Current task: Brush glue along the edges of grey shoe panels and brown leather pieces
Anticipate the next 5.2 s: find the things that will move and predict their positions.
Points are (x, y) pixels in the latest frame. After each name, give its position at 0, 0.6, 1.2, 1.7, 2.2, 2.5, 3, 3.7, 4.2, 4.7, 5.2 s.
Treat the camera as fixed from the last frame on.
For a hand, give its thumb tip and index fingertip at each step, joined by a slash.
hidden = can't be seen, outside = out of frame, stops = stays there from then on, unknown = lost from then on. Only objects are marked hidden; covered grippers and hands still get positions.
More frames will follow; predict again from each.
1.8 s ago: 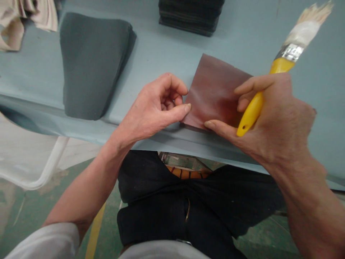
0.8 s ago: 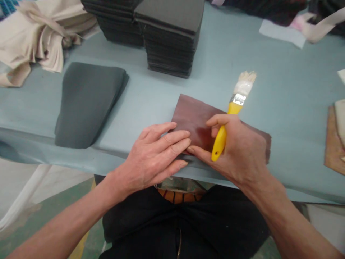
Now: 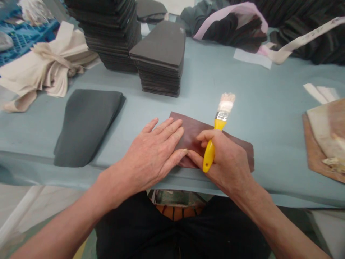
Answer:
yellow-handled glue brush: (219, 127) (222, 128) (211, 128) (212, 129) (208, 129) (206, 128) (206, 130) (207, 128) (223, 131) stops
left hand: (185, 150)/(183, 131) (183, 145)/(191, 127) (184, 145)/(189, 126) (181, 144)/(186, 135) (192, 157)/(193, 128) (193, 161)/(193, 126) (193, 167)/(192, 121) (191, 173)/(190, 119) (198, 175)/(193, 121) (191, 175)/(192, 120) (203, 165)/(203, 124)
right hand: (192, 147)/(198, 143) (191, 151)/(195, 144) (194, 152)/(190, 141) (193, 153)/(190, 141) (193, 148)/(188, 140) (195, 146)/(186, 140) (194, 144)/(188, 140) (193, 144)/(192, 136) (196, 151)/(205, 139) (196, 149)/(203, 137) (199, 149)/(203, 137)

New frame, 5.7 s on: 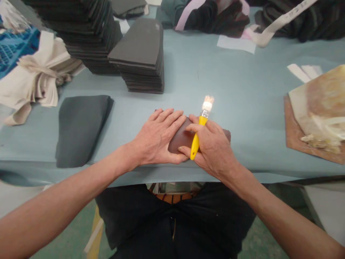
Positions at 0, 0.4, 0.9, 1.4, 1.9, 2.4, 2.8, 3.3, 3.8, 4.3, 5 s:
yellow-handled glue brush: (202, 123) (204, 125) (202, 124) (251, 119) (257, 147) (248, 140) (249, 136) (247, 131) (247, 131) (245, 126) (250, 114)
brown leather piece with grey backing: (186, 137) (186, 137) (186, 137) (186, 137) (186, 137) (190, 136) (193, 134) (193, 132) (193, 131) (192, 129) (196, 129)
left hand: (183, 153)/(185, 119) (184, 160)/(177, 117) (181, 160)/(177, 118) (181, 159)/(173, 114) (189, 163)/(184, 123) (189, 161)/(186, 125) (193, 162)/(188, 126) (195, 155)/(189, 129) (194, 158)/(189, 126) (193, 151)/(184, 125) (195, 153)/(189, 122)
right hand: (181, 145)/(186, 133) (181, 148)/(188, 134) (181, 147)/(187, 133) (220, 133)/(225, 119) (234, 150)/(237, 146) (226, 142)/(234, 139) (226, 135)/(235, 134) (226, 129)/(236, 128) (227, 129)/(236, 127) (226, 124)/(231, 122) (226, 115)/(236, 111)

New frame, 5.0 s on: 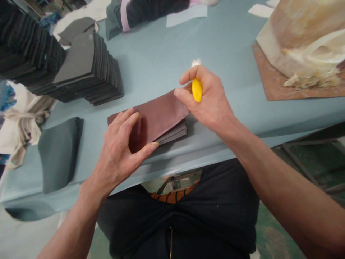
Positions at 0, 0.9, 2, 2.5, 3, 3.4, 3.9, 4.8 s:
yellow-handled glue brush: (197, 83) (202, 77) (166, 128) (173, 130) (169, 128) (168, 126) (163, 124) (193, 102)
brown leather piece with grey backing: (153, 119) (140, 108) (59, 51) (77, 66) (87, 69) (87, 66) stops
left hand: (155, 144)/(141, 116) (124, 126)/(131, 109) (43, 27)/(45, 28) (67, 47)/(66, 46) (73, 60)/(65, 52) (44, 80)/(47, 70) (95, 162)/(102, 153) (66, 107)/(51, 98)
right hand: (176, 94)/(182, 86) (164, 88)/(178, 88) (153, 138)/(152, 140) (159, 141)/(157, 141) (155, 139)/(154, 141) (157, 138)/(153, 140) (152, 140)/(153, 139) (171, 121)/(182, 112)

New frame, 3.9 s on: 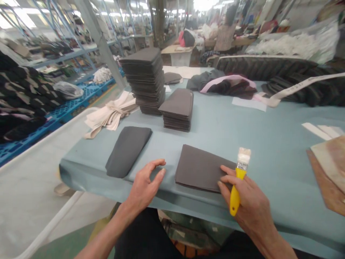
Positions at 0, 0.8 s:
yellow-handled glue brush: (240, 176) (273, 174)
left hand: (163, 169)/(164, 163) (166, 123)/(156, 111)
right hand: (221, 180)/(222, 180) (245, 176)/(251, 172)

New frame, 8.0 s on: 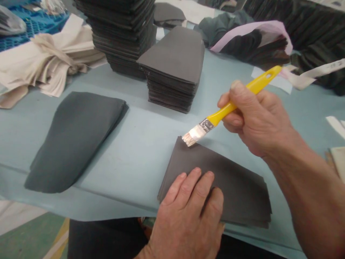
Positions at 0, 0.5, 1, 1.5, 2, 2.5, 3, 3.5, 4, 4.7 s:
yellow-handled glue brush: (229, 109) (214, 101) (215, 101) (216, 100) (215, 100) (210, 99) (213, 95) (216, 101) (232, 106) (257, 113)
left hand: (224, 212)/(219, 191) (220, 208)/(220, 192) (219, 208)/(219, 191) (219, 209)/(219, 192) (218, 210)/(219, 193) (217, 209)/(218, 193) (217, 210)/(218, 193) (219, 210)/(219, 193) (217, 210)/(219, 191) (210, 207)/(217, 189)
right hand: (228, 76)/(219, 108) (200, 76)/(202, 105) unknown

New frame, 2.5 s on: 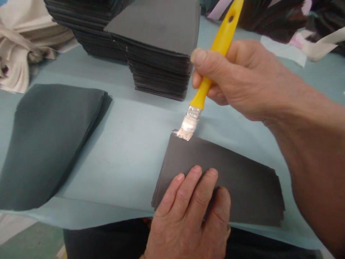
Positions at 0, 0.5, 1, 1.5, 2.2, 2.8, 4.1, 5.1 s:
yellow-handled glue brush: (208, 78) (211, 71) (216, 80) (237, 84) (271, 92) (318, 107) (331, 88) outside
left hand: (221, 211)/(221, 192) (220, 211)/(221, 191) (223, 212)/(222, 192) (221, 212)/(222, 190) (213, 207)/(220, 188) (205, 208)/(218, 187) (217, 209)/(224, 190) (215, 208)/(222, 187)
right hand: (185, 51)/(194, 92) (195, 29)/(200, 78) (196, 61)/(204, 94) (215, 66)/(223, 100) (245, 79)/(251, 110) (284, 96)/(290, 128) (307, 45)/(277, 113) outside/(337, 143)

